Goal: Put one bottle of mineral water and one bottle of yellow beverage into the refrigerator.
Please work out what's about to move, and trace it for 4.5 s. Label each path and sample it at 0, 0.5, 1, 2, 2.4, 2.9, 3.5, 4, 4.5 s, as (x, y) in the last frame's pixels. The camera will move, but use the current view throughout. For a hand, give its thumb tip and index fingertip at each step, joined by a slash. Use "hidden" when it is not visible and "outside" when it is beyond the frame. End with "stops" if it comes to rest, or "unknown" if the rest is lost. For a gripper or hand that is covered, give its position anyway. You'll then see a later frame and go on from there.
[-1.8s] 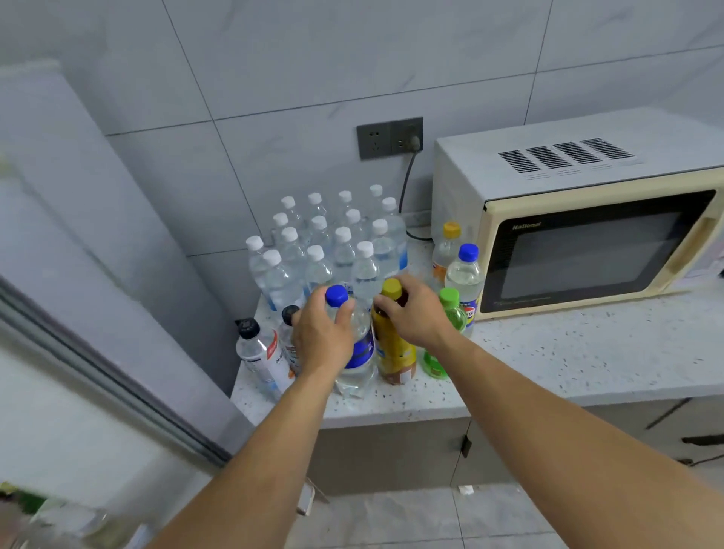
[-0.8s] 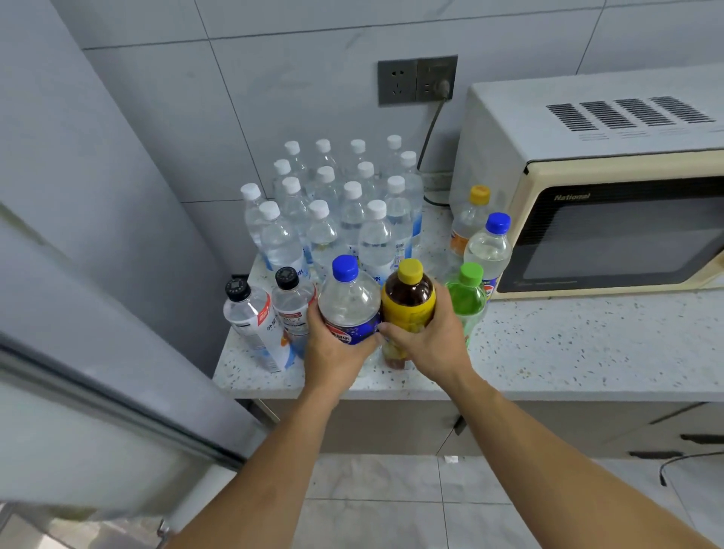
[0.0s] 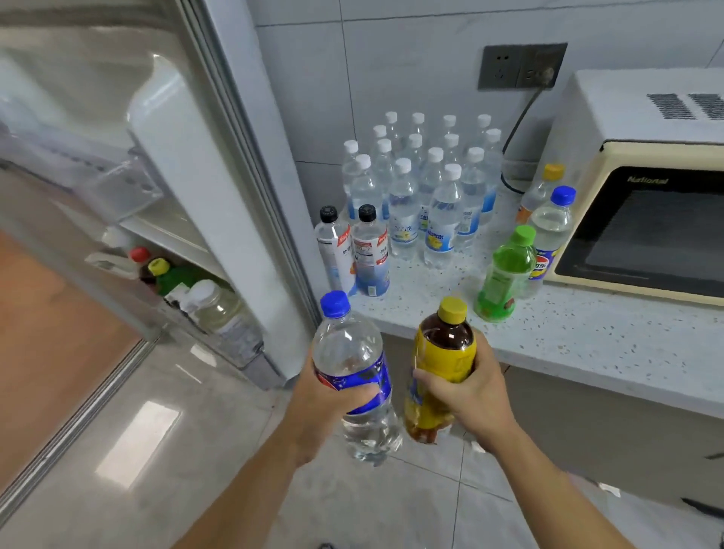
large clear bottle with blue cap and blue Pepsi label: (354, 377) (173, 443) outside (69, 262) (118, 206) (145, 184) (140, 187) (118, 190) (110, 212)
yellow-labeled tea bottle with yellow cap: (439, 369) (269, 410) (53, 461) (117, 251) (153, 203) (179, 193) (168, 194) (162, 201) (152, 227)
left hand: (375, 392)/(356, 341) (172, 466)/(150, 402) outside (47, 246)/(37, 230) (94, 192)/(93, 178) (128, 174)/(118, 154) (121, 150)/(122, 155) (78, 156)/(95, 154) (75, 205)/(84, 200)
right hand: (418, 380)/(442, 329) (220, 439)/(243, 376) outside (64, 246)/(89, 219) (107, 194)/(133, 177) (138, 180)/(167, 168) (120, 141)/(160, 160) (124, 162)/(145, 177) (116, 202)/(134, 220)

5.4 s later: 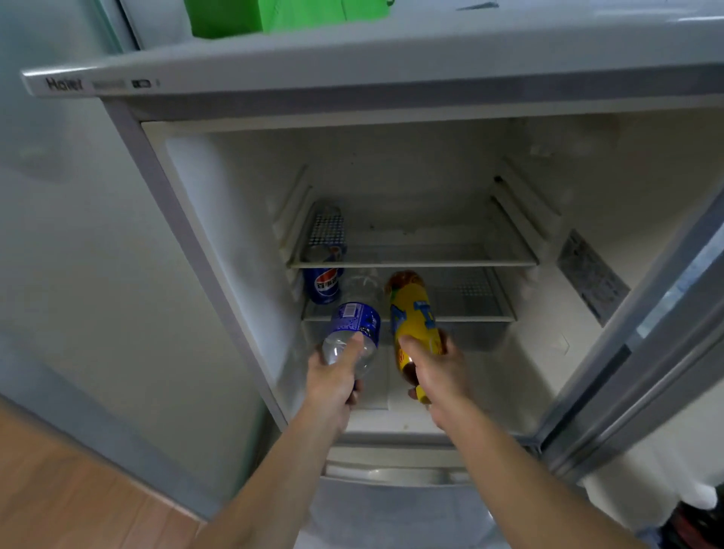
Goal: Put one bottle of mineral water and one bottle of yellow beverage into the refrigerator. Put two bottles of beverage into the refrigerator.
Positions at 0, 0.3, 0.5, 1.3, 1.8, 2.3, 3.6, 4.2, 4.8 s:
large clear bottle with blue cap and blue Pepsi label: (355, 320) (359, 296) (359, 289) (360, 270) (359, 275) (359, 275) hidden hidden hidden
yellow-labeled tea bottle with yellow cap: (414, 324) (402, 299) (400, 286) (395, 263) (397, 268) (397, 268) hidden hidden hidden
left hand: (359, 333)/(338, 340) (373, 316)/(343, 305) (364, 328)/(344, 293) (362, 306)/(352, 262) (365, 325)/(362, 298) (542, 464)/(544, 441) outside outside outside
right hand: (401, 335)/(420, 334) (381, 310)/(403, 300) (376, 320)/(402, 294) (386, 301)/(410, 270) (404, 316)/(414, 298) (650, 535)/(647, 514) unknown

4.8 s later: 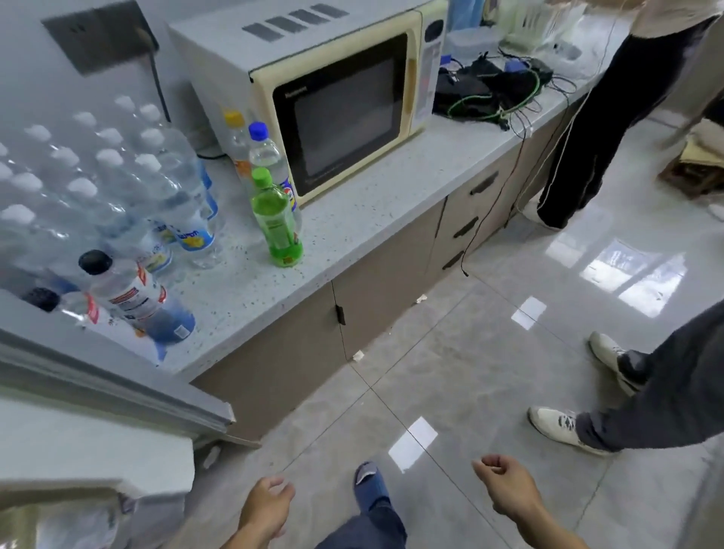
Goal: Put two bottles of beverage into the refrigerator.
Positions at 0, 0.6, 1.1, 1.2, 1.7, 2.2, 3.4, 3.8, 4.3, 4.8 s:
black-capped white bottle with grapefruit label: (104, 328) (104, 328) (104, 328) (104, 328) (73, 327) (178, 297) (227, 348) (274, 517) outside outside
black-capped bottle with white and blue label: (140, 300) (140, 300) (140, 300) (140, 300) (146, 296) (232, 249) (277, 286) (306, 383) outside outside
left hand: (289, 489)/(282, 486) (281, 380)/(268, 378) (171, 300)/(112, 323) (133, 293)/(76, 318) (54, 293)/(2, 293) (131, 253)/(118, 249) (242, 320)/(209, 326) (288, 497)/(248, 511) outside unknown
right hand: (474, 470)/(480, 474) (403, 353)/(407, 353) (220, 282)/(217, 271) (174, 268)/(170, 248) (98, 277)/(93, 266) (199, 222)/(207, 216) (268, 300)/(264, 266) (297, 404)/(284, 369) outside outside

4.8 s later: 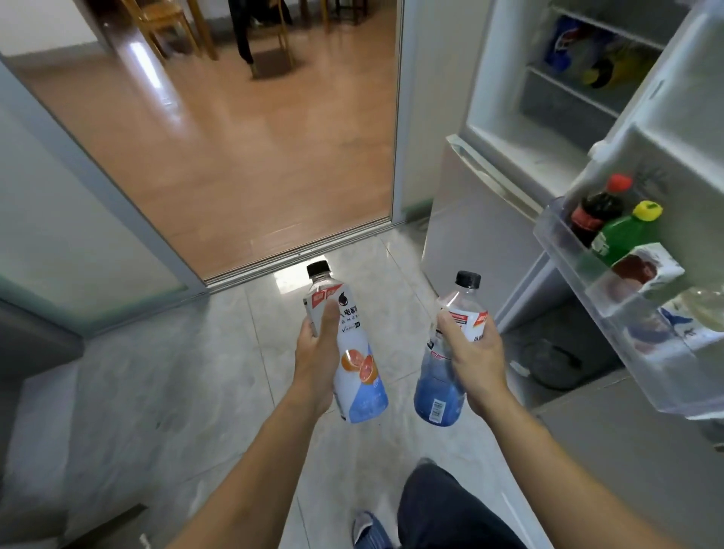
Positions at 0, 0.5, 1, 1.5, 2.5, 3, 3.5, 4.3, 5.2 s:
black-capped white bottle with grapefruit label: (346, 344) (386, 205) (459, 121) (490, 83) (538, 97) (524, 81) (542, 77) (620, 67) (650, 48)
black-capped bottle with white and blue label: (450, 350) (451, 224) (507, 150) (538, 101) (583, 112) (569, 118) (573, 105) (640, 75) (674, 62)
left hand: (335, 300)/(343, 309) (387, 173)/(388, 190) (476, 103)/(470, 117) (509, 82)/(506, 76) (549, 104)/(563, 81) (545, 84)/(540, 88) (532, 76)/(534, 88) (592, 114)/(618, 77) (600, 98)/(645, 71)
right hand: (444, 314)/(457, 309) (442, 201)/(457, 208) (501, 136)/(522, 146) (534, 102)/(560, 107) (584, 105)/(618, 112) (582, 106)/(599, 127) (585, 121)/(586, 129) (602, 114)/(654, 97) (645, 100)/(664, 96)

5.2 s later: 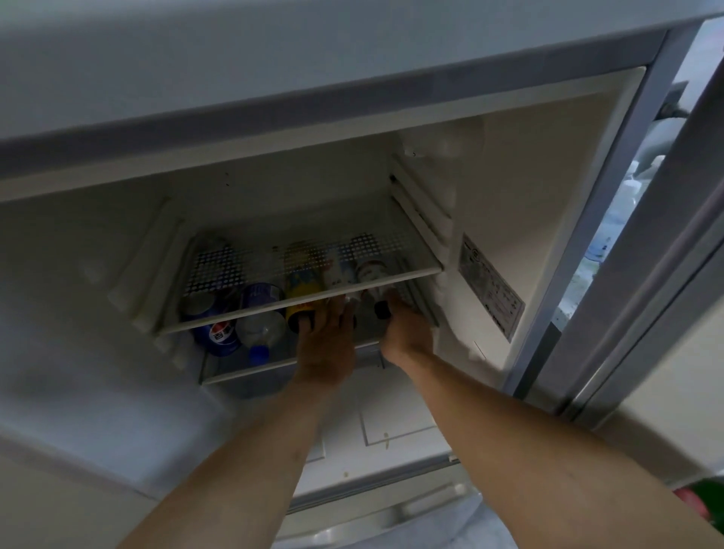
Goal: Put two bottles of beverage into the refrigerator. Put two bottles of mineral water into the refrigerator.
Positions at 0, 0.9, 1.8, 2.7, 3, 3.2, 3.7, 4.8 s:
black-capped white bottle with grapefruit label: (339, 283) (352, 296) hidden hidden hidden hidden hidden hidden
left hand: (343, 343)/(348, 294) (407, 477)/(396, 442) outside outside outside outside outside outside
right hand: (386, 314)/(385, 295) (492, 534)/(478, 504) outside outside outside outside outside outside

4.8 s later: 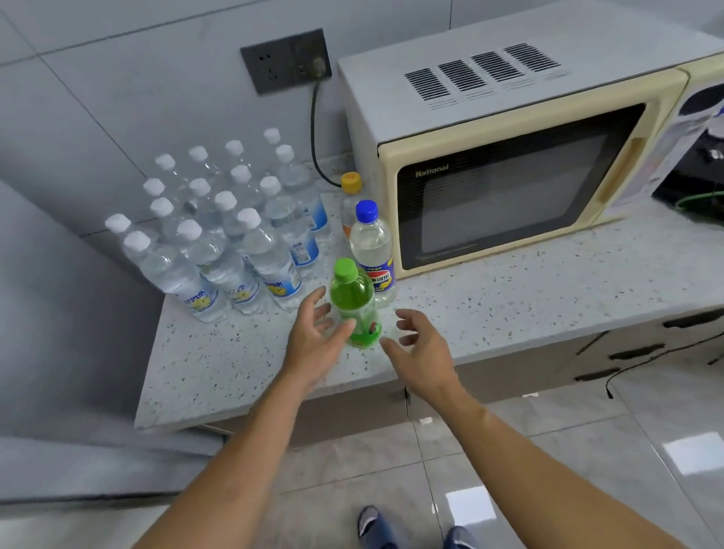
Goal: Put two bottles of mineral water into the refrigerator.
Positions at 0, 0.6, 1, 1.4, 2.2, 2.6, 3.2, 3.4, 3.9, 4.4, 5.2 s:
green tea bottle with green cap: (355, 303) (335, 304) (384, 302) (424, 286) (424, 286) (424, 286) (424, 286) (424, 286) (424, 286) (424, 286) hidden
white-capped clear water bottle with lemon label: (223, 269) (223, 269) (223, 269) (223, 269) (234, 269) (251, 313) (268, 312) (262, 324) (262, 497) outside outside
white-capped clear water bottle with lemon label: (271, 261) (271, 261) (271, 261) (271, 261) (286, 270) (330, 294) (346, 297) (352, 315) (381, 418) outside outside
left hand: (352, 319)/(324, 286) (358, 310)/(326, 268) (373, 311)/(354, 285) (238, 292)/(217, 286) (220, 235)/(209, 240) (228, 283)/(215, 280) (292, 319)/(251, 306) (289, 335)/(248, 327) (282, 545)/(272, 504) outside outside
right hand: (381, 339)/(396, 313) (344, 326)/(341, 297) (362, 316)/(381, 291) (393, 325)/(422, 327) (256, 242)/(266, 236) (293, 264)/(306, 254) (304, 317)/(339, 278) (312, 334)/(344, 296) (358, 448)/(365, 427) outside outside

